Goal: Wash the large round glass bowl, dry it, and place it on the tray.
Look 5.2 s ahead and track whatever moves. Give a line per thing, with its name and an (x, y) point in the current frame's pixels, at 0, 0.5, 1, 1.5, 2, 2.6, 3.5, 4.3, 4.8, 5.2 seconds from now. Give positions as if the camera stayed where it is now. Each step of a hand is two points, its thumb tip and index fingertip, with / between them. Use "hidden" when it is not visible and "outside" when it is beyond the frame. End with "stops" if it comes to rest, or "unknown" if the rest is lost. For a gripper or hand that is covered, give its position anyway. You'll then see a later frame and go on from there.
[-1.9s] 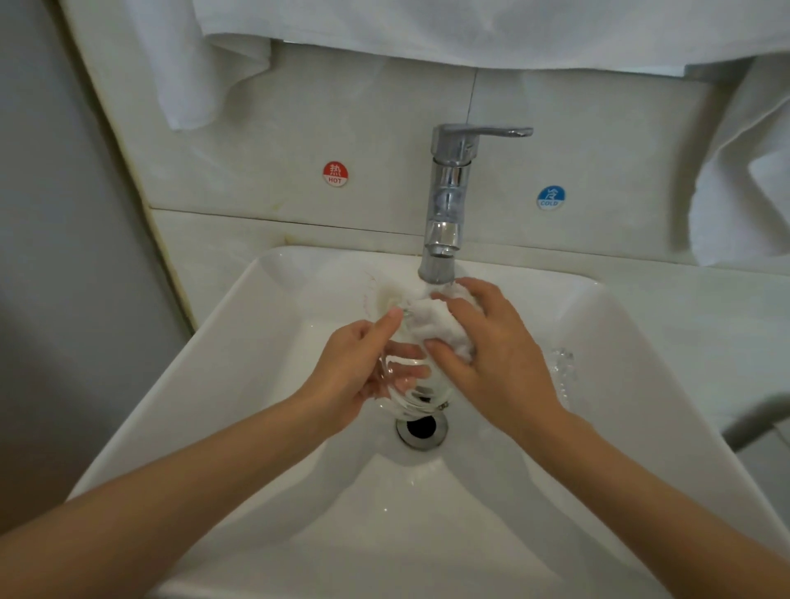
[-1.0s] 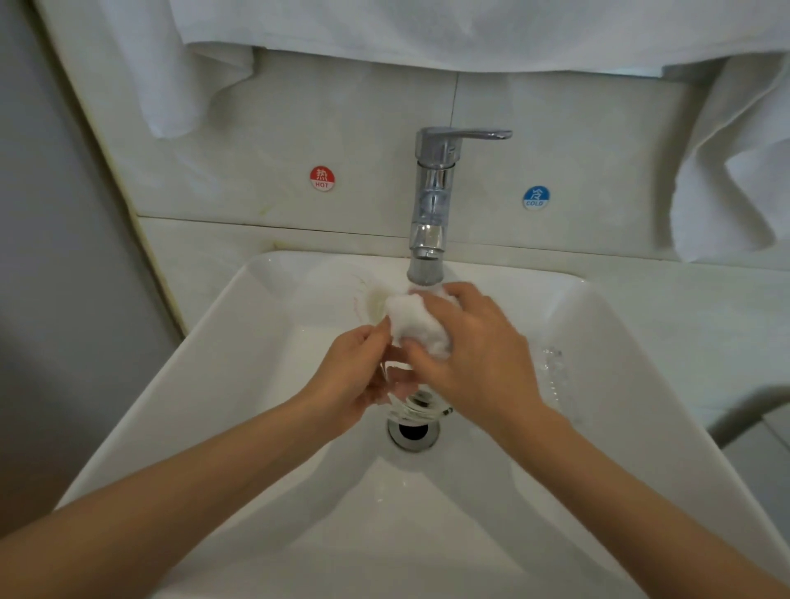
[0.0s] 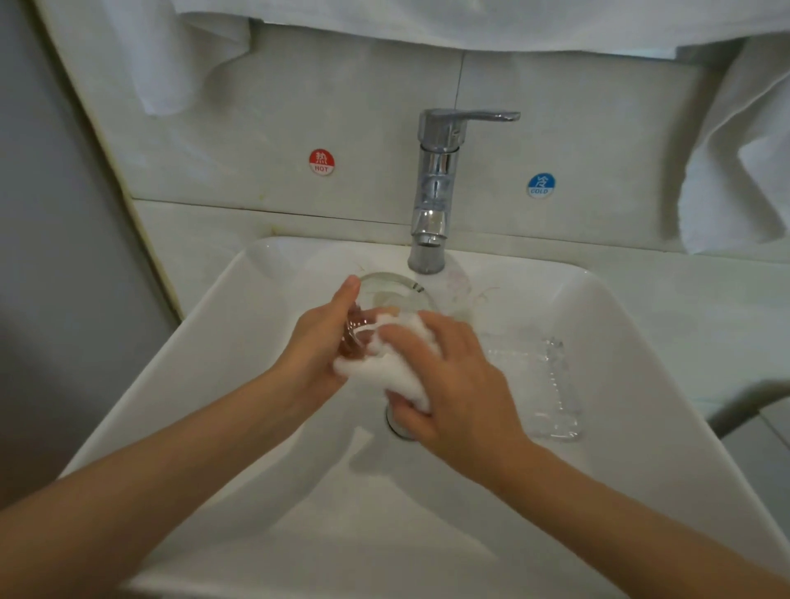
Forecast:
large round glass bowl: (389, 311) (410, 354) (409, 348) (420, 314) (407, 394) (436, 350) (430, 379) (442, 391) (448, 381) (456, 358)
small white cloth: (393, 364) (478, 356) (472, 356) (478, 377) (405, 351) (518, 338) (646, 369) (615, 377) (635, 374) (635, 374)
left hand: (359, 275)/(369, 310) (404, 301)/(401, 327) (417, 309)/(388, 325) (425, 331)/(417, 306) (425, 385)/(429, 350) (428, 376)/(415, 345) (429, 405)/(419, 365) (442, 408)/(434, 370) (401, 415)/(453, 392) (442, 367)/(430, 336)
right hand: (389, 386)/(384, 325) (457, 316)/(450, 296) (444, 313)/(447, 294) (453, 310)/(438, 321) (392, 360)/(377, 309) (508, 276)/(495, 302) (699, 354)/(696, 346) (617, 356)/(644, 328) (469, 351)/(457, 387) (491, 365)/(478, 352)

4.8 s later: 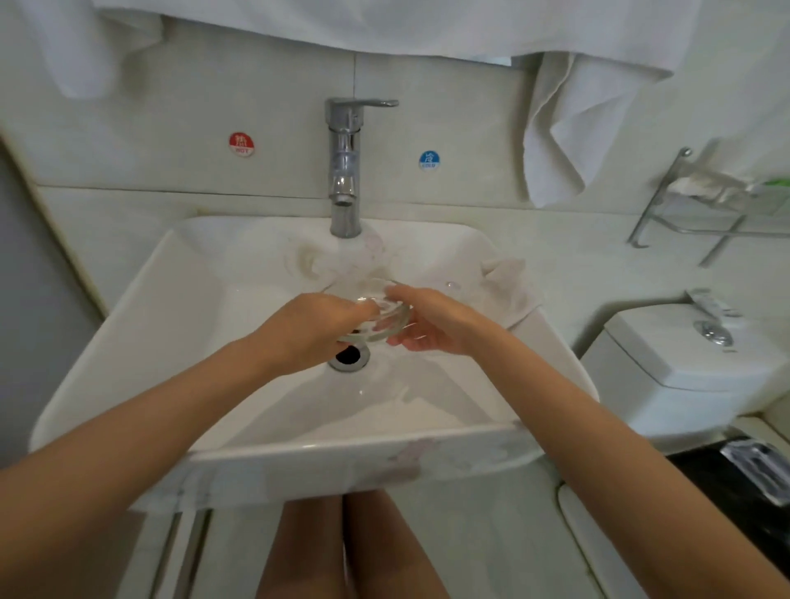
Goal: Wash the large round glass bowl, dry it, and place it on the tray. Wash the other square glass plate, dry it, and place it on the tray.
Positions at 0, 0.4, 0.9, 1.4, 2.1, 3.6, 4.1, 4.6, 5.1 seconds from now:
large round glass bowl: (370, 310) (375, 294) (366, 328) (443, 320) (783, 445) (785, 582) (789, 590) outside outside
left hand: (337, 345)/(375, 316) (364, 298)/(353, 282) (335, 332)/(348, 312) (414, 316)/(410, 299) (742, 411)/(749, 396) (761, 548)/(757, 538) (765, 556)/(760, 546) (774, 546)/(760, 538) outside
right hand: (384, 285)/(377, 313) (402, 295)/(392, 289) (397, 321)/(388, 317) (488, 290)/(481, 310) outside outside outside outside outside

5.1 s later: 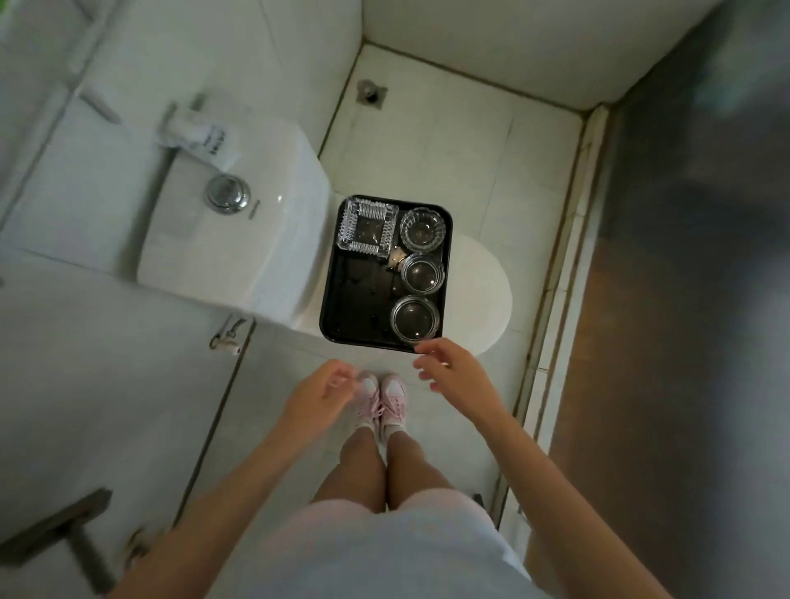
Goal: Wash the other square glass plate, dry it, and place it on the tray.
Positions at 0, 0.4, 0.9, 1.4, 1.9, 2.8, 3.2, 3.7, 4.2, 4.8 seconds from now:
left hand: (357, 381)/(360, 380) (246, 480)/(263, 481) outside outside outside outside outside outside outside outside
right hand: (418, 357)/(411, 349) (425, 428)/(409, 413) (380, 497)/(355, 500) outside outside outside outside outside outside outside

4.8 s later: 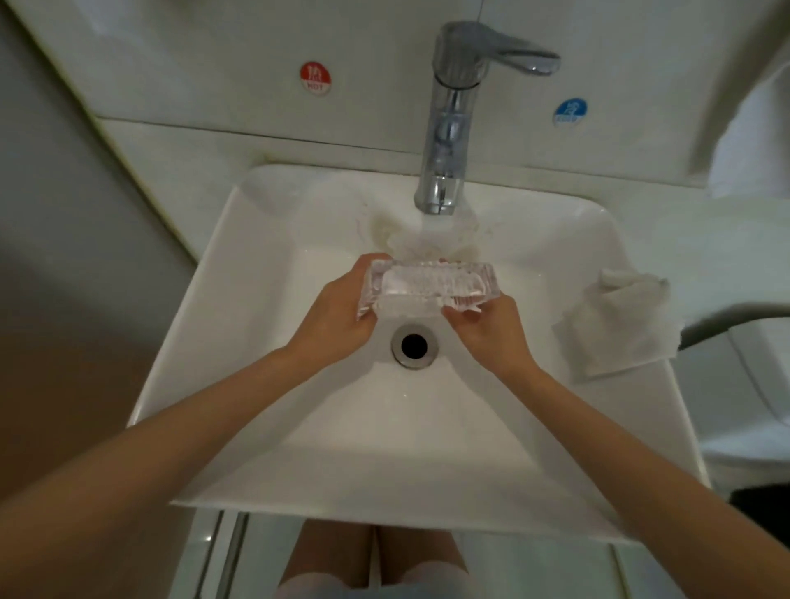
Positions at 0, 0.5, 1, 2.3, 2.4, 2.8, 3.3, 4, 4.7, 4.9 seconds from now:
square glass plate: (428, 287) (435, 265) (418, 289) (430, 310) (428, 311) (430, 311) (431, 311) (432, 323) (439, 301) (438, 289)
chrome faucet lever: (504, 49) (504, 49) (504, 49) (499, 37) (499, 36) (497, 30) (497, 23) (496, 29) (504, 24) (504, 24)
left hand: (371, 305)/(390, 262) (388, 299)/(395, 252) (375, 329)/(404, 287) (383, 340)/(402, 328) (383, 339)/(402, 326) (383, 339)/(401, 326) (385, 342)/(409, 319) (385, 346)/(412, 330) (392, 318)/(417, 309) (388, 305)/(411, 297)
right hand: (448, 303)/(451, 281) (463, 283)/(476, 223) (481, 241)/(478, 210) (540, 59)/(516, 96) (542, 57)/(519, 95) (540, 50)/(516, 87) (540, 43)/(511, 80) (537, 41)/(519, 80) (445, 252)/(437, 250) (433, 229)/(435, 231)

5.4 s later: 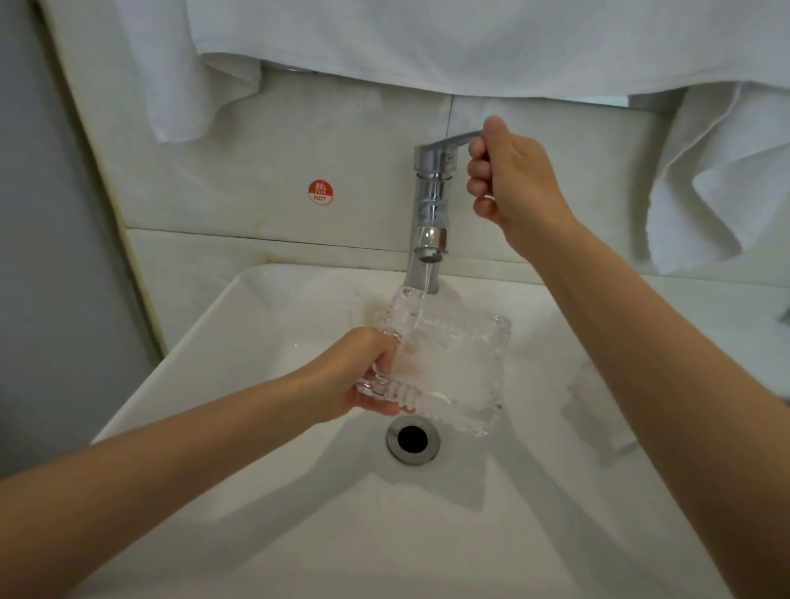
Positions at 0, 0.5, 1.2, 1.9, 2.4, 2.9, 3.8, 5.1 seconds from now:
square glass plate: (441, 362) (437, 364) (441, 370) (429, 395) (420, 396) (399, 341) (397, 340) (464, 335)
left hand: (385, 372)/(414, 363) (383, 380)/(410, 373) (385, 385)/(413, 376) (373, 388)/(402, 388) (385, 392)/(393, 393) (361, 353)/(368, 330) (368, 358)/(374, 331) (413, 330)/(436, 352)
right hand: (491, 117)/(473, 150) (486, 118)/(475, 147) (489, 111)/(472, 145) (412, 340)/(418, 339) (409, 349)/(428, 362) (404, 403)/(390, 386) (418, 354)/(413, 352) (462, 385)/(457, 358)

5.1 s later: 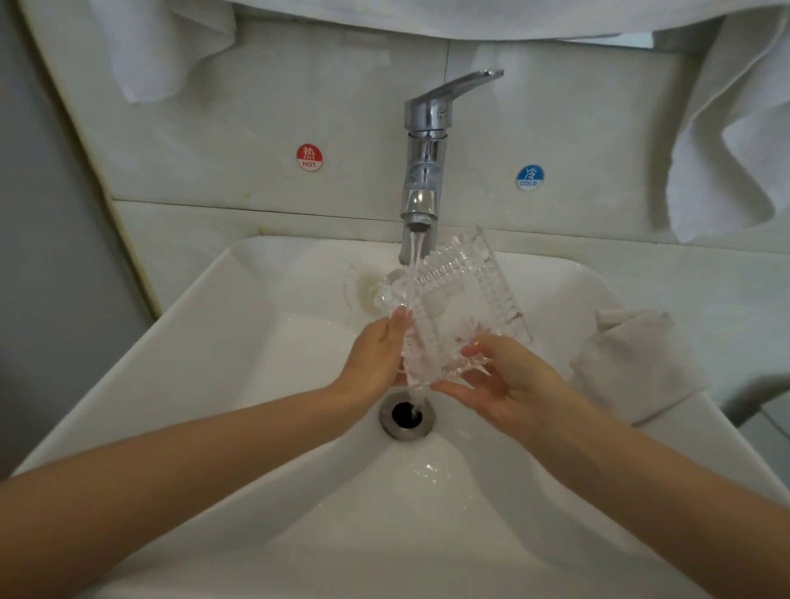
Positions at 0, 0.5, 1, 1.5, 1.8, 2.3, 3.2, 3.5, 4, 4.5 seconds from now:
square glass plate: (459, 309) (457, 303) (436, 311) (443, 316) (443, 318) (440, 325) (438, 380) (419, 354) (421, 360) (400, 375)
left hand: (405, 303)/(430, 327) (415, 314)/(433, 320) (381, 283)/(395, 340) (390, 297)/(380, 294) (405, 344)/(392, 320) (394, 327)/(392, 312) (403, 329)/(409, 337) (377, 326)/(387, 333) (380, 336)/(391, 339) (406, 321)/(395, 306)
right hand: (456, 361)/(451, 333) (445, 350)/(445, 329) (431, 368)/(429, 342) (436, 371)/(427, 342) (441, 374)/(428, 348) (433, 371)/(428, 349) (421, 318)/(432, 309) (439, 320)/(433, 299) (444, 328)/(444, 324) (450, 342)/(437, 350)

